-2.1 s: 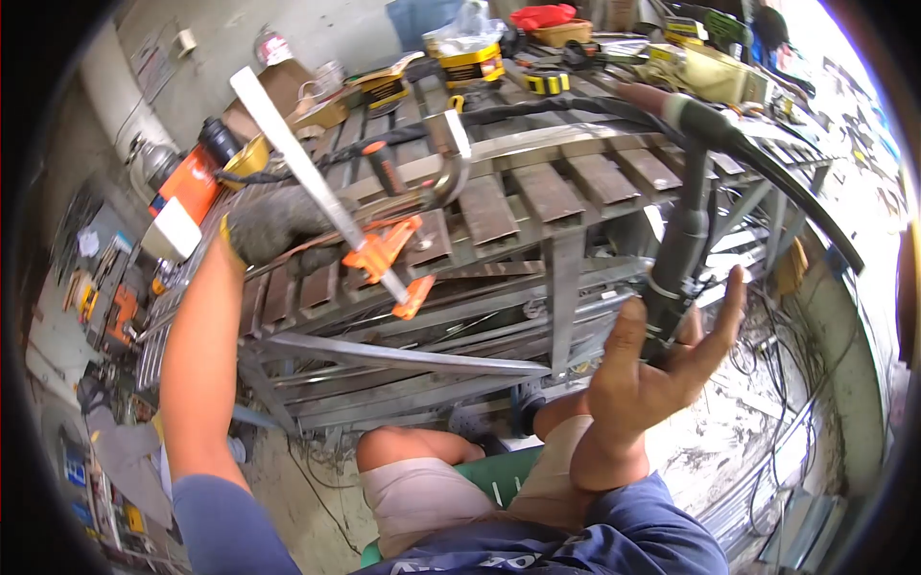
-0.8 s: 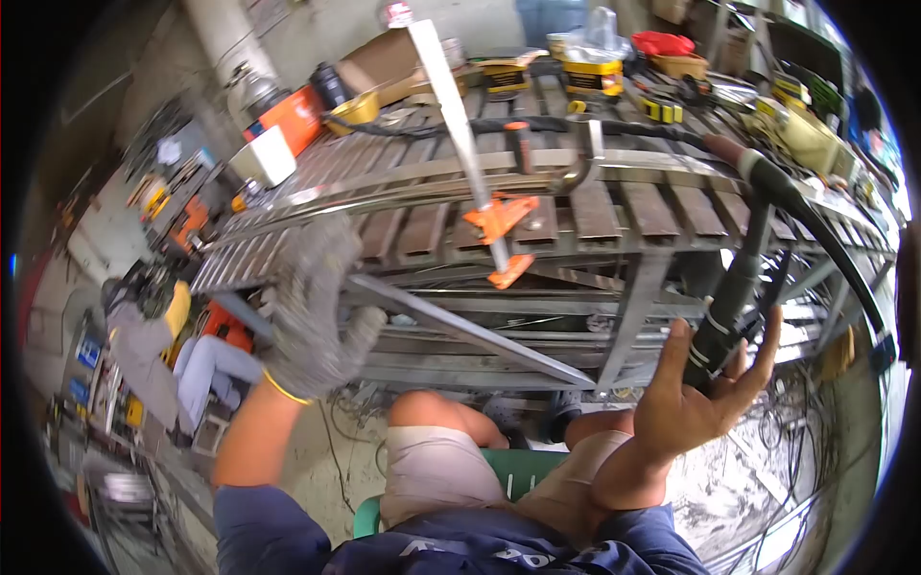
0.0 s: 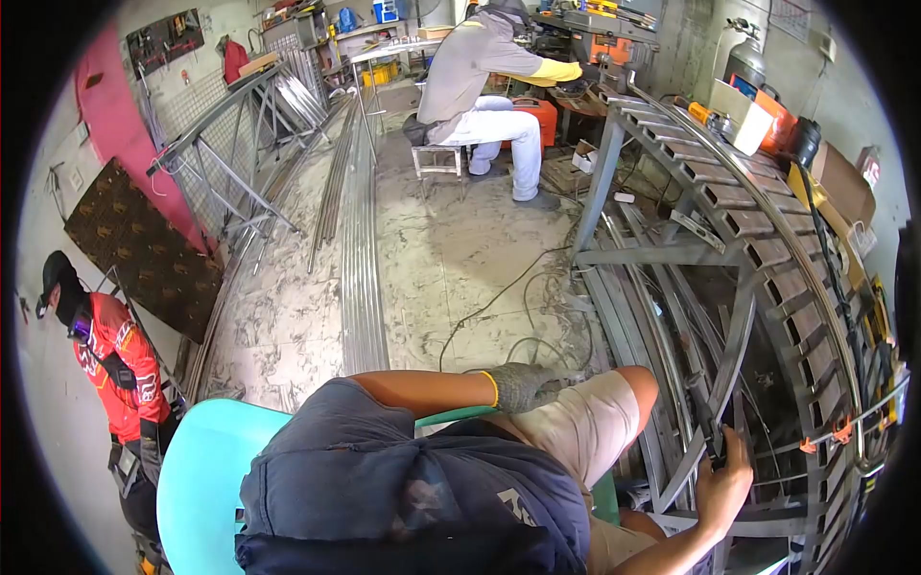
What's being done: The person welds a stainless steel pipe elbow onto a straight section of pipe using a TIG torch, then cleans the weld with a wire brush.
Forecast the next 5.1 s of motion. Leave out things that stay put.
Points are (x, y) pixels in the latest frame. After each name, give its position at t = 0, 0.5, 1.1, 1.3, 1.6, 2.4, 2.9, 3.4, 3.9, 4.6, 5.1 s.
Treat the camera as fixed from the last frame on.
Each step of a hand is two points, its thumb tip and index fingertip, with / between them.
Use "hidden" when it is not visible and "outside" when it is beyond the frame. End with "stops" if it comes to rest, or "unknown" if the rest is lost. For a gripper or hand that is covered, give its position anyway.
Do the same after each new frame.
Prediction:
black TIG welding torch with pink nozzle: (702, 402) (749, 434) (766, 439) (774, 444) (813, 465) hidden hidden hidden (828, 534) (822, 522) (824, 531)
left hand: (559, 399)/(565, 378) (558, 401)/(555, 388) (559, 401)/(552, 393) (557, 402)/(553, 394) (561, 403)/(563, 392) (852, 392)/(873, 377) (867, 385)/(876, 373) (851, 378)/(852, 363) stops
right hand: (714, 461)/(730, 429) (742, 481)/(774, 454) (754, 488)/(789, 470) (752, 497)/(796, 473) (783, 502)/(819, 510) unknown

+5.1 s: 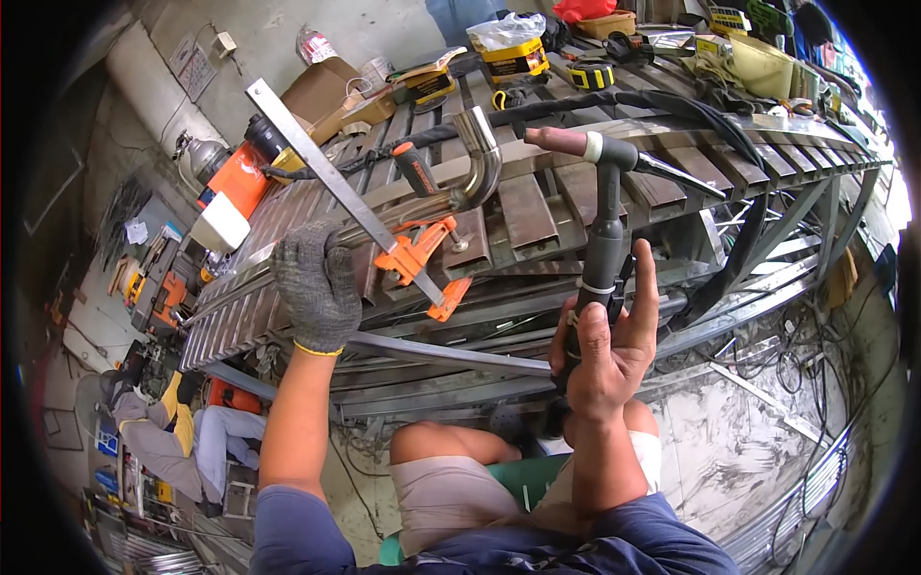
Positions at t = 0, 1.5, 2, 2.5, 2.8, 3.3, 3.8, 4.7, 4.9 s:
black TIG welding torch with pink nozzle: (607, 234) (622, 267) (612, 271) (610, 264) (607, 265) (604, 261) (631, 259) (609, 253) (613, 254)
left hand: (343, 246)/(333, 229) (376, 247)/(347, 226) stops
right hand: (596, 303)/(643, 246) (610, 328)/(666, 290) (595, 331)/(656, 290) (598, 337)/(656, 290) (594, 339)/(655, 289) (591, 332)/(635, 282) (607, 334)/(686, 281) (596, 328)/(663, 271) (598, 330)/(662, 272)

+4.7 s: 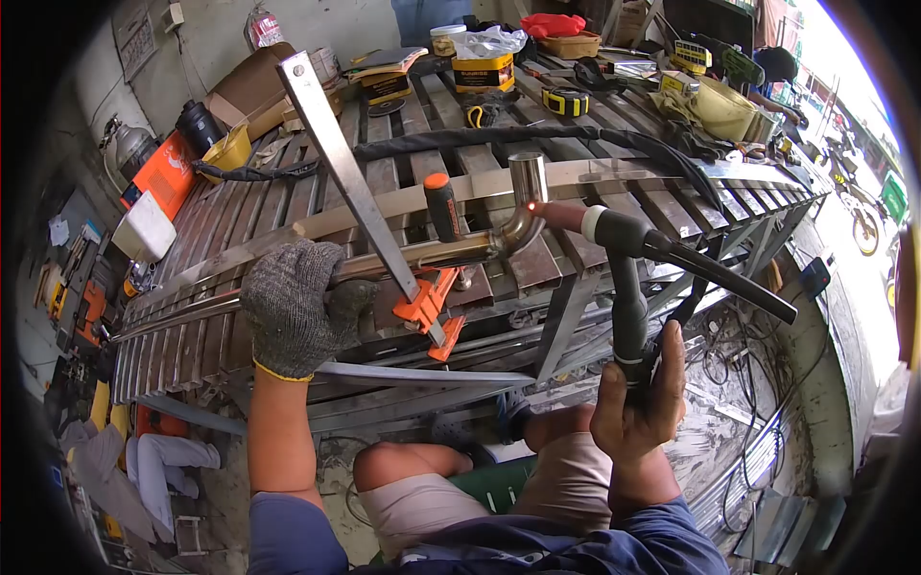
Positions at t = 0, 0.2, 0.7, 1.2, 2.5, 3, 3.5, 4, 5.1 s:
black TIG welding torch with pink nozzle: (629, 305) (630, 305) (646, 296) (657, 284) (641, 276) (624, 273) stops
left hand: (377, 288)/(335, 255) (375, 287)/(334, 255) (376, 288)/(335, 254) (373, 280)/(336, 255) (608, 379)/(623, 322) (626, 310)/(624, 280) stops
right hand: (614, 367)/(677, 324) (614, 368)/(673, 323) (622, 364)/(692, 319) (651, 353)/(681, 290) (633, 341)/(669, 282) (616, 348)/(655, 291) (614, 345)/(646, 289) (615, 343)/(651, 286) (620, 342)/(659, 284)

